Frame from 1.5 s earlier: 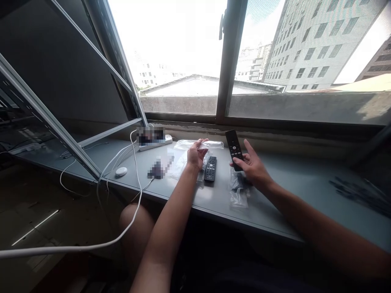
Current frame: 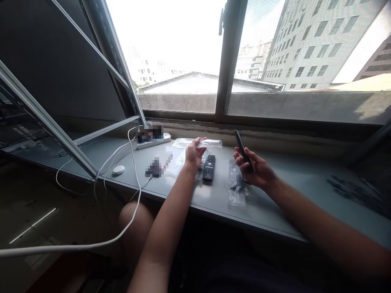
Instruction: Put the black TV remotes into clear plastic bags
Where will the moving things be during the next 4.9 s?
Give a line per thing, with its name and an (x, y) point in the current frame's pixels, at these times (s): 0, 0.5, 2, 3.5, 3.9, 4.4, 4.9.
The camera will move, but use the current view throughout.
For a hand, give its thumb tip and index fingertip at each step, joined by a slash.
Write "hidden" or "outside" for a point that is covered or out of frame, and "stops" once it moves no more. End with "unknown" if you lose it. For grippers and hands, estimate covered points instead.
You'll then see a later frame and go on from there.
black TV remote: (244, 151) (244, 151) (241, 160) (237, 154) (235, 167) (242, 154) (235, 163)
right hand: (243, 149)/(237, 148) (245, 148)/(235, 148) (242, 150)/(233, 151) (232, 161)/(234, 154) (229, 166)/(230, 161) (237, 151)/(239, 154) (230, 163)/(230, 157)

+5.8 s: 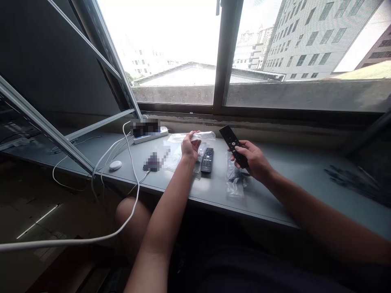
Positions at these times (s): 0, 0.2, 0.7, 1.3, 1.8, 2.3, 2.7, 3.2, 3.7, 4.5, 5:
black TV remote: (234, 146) (231, 149) (229, 154) (222, 145) (216, 142) (218, 141) (211, 137) (207, 136) (204, 135) (196, 130) (199, 132)
clear plastic bag: (192, 137) (192, 136) (197, 136) (193, 132) (202, 133) (206, 134) (201, 133) (200, 133) (205, 135) (202, 132) (207, 134)
left hand: (194, 132)/(194, 132) (192, 132)/(192, 132) (201, 131)/(203, 129) (208, 131)/(206, 129) (217, 136)/(217, 135) (207, 131)/(205, 131) (205, 131)/(203, 132) (204, 131)/(202, 132) (213, 135)/(211, 136) (212, 133)/(211, 134) (214, 136)/(213, 137)
right hand: (234, 146)/(235, 146) (232, 149)/(231, 147) (229, 150)/(227, 150) (230, 149)/(231, 148) (229, 149)/(231, 148) (230, 148)/(233, 148) (232, 147)/(233, 145) (230, 148)/(228, 145) (229, 152)/(222, 147) (232, 148)/(228, 141) (228, 154)/(222, 143)

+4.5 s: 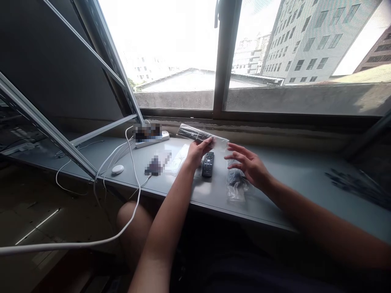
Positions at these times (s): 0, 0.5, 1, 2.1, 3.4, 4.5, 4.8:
black TV remote: (196, 134) (200, 136) (202, 139) (203, 142) (228, 158) (222, 169) (223, 169)
clear plastic bag: (203, 137) (207, 138) (209, 140) (208, 141) (228, 159) (222, 176) (223, 178)
left hand: (212, 138)/(212, 138) (214, 140)/(213, 141) (201, 138)/(201, 139) (198, 139)/(199, 135) (210, 139)/(214, 140) (209, 139)/(209, 143) (211, 152)/(211, 151)
right hand: (232, 153)/(228, 145) (229, 158)/(222, 148) (231, 154)/(225, 147) (236, 148)/(235, 148) (227, 156)/(227, 144) (221, 169)/(222, 173) (221, 174)/(214, 172)

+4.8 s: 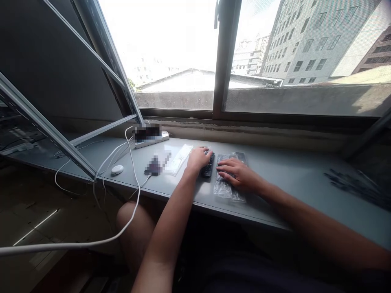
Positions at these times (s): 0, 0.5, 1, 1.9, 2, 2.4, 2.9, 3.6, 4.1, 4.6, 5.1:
black TV remote: hidden (202, 163) (199, 144) (219, 157) (220, 154) (227, 154) (229, 160) (228, 161) (226, 161) stops
clear plastic bag: hidden (201, 168) (200, 143) (219, 162) (220, 159) (230, 159) (232, 165) (231, 165) (228, 163) (227, 161) (224, 158)
left hand: (211, 152)/(211, 151) (207, 155)/(209, 152) (206, 145)/(199, 136) (230, 152)/(222, 136) (227, 144)/(222, 138) (220, 141)/(218, 140) (219, 140)/(221, 148) (217, 140)/(221, 140) (214, 138)/(217, 137) (217, 139)/(223, 146) (215, 136)/(222, 143)
right hand: (220, 174)/(214, 172) (221, 170)/(217, 171) (222, 168)/(218, 170) (222, 166)/(223, 148) (223, 164)/(224, 147) (229, 157)/(225, 158) (225, 161)/(224, 168) stops

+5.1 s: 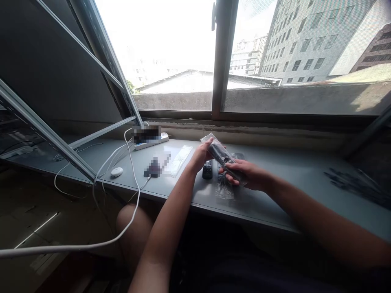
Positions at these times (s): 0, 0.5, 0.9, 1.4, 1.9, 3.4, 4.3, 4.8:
black TV remote: (224, 160) (223, 160) (224, 160) (229, 164) (231, 166) (237, 159) (240, 157) (240, 158)
clear plastic bag: (222, 159) (218, 154) (219, 155) (223, 156) (220, 154) (195, 142) (209, 145) (207, 145)
left hand: (214, 137)/(221, 144) (211, 136)/(217, 140) (214, 138)/(223, 144) (219, 141)/(226, 147) (221, 142)/(229, 151) (189, 136)/(195, 134) (206, 137)/(214, 139) (192, 136)/(198, 134)
right hand: (225, 164)/(221, 170) (225, 164)/(222, 166) (226, 163)/(222, 166) (225, 163)/(221, 171) (225, 163)/(222, 170) (229, 156)/(227, 156) (233, 152)/(225, 150) (232, 153)/(226, 151)

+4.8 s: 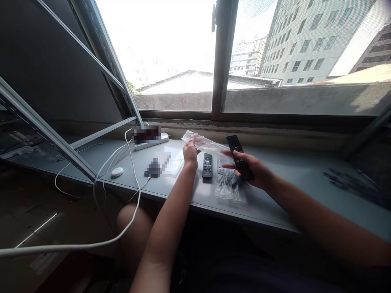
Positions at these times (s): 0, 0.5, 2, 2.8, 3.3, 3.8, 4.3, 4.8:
black TV remote: (240, 158) (240, 158) (233, 162) (238, 159) (226, 160) (227, 160) (234, 162) (236, 159)
clear plastic bag: (207, 145) (207, 147) (198, 144) (204, 142) (206, 141) (198, 141) (209, 143) (215, 138)
left hand: (192, 136)/(198, 134) (178, 137)/(191, 135) (195, 139)/(199, 134) (204, 135)/(209, 133) (209, 136)/(212, 138) (197, 138)/(205, 134) (209, 137)/(219, 136) (214, 146)/(214, 140)
right hand: (232, 153)/(226, 151) (232, 153)/(225, 153) (227, 160)/(222, 160) (232, 152)/(222, 155) (223, 168)/(218, 160) (224, 166)/(223, 167) (228, 156)/(221, 159) (229, 154)/(224, 153)

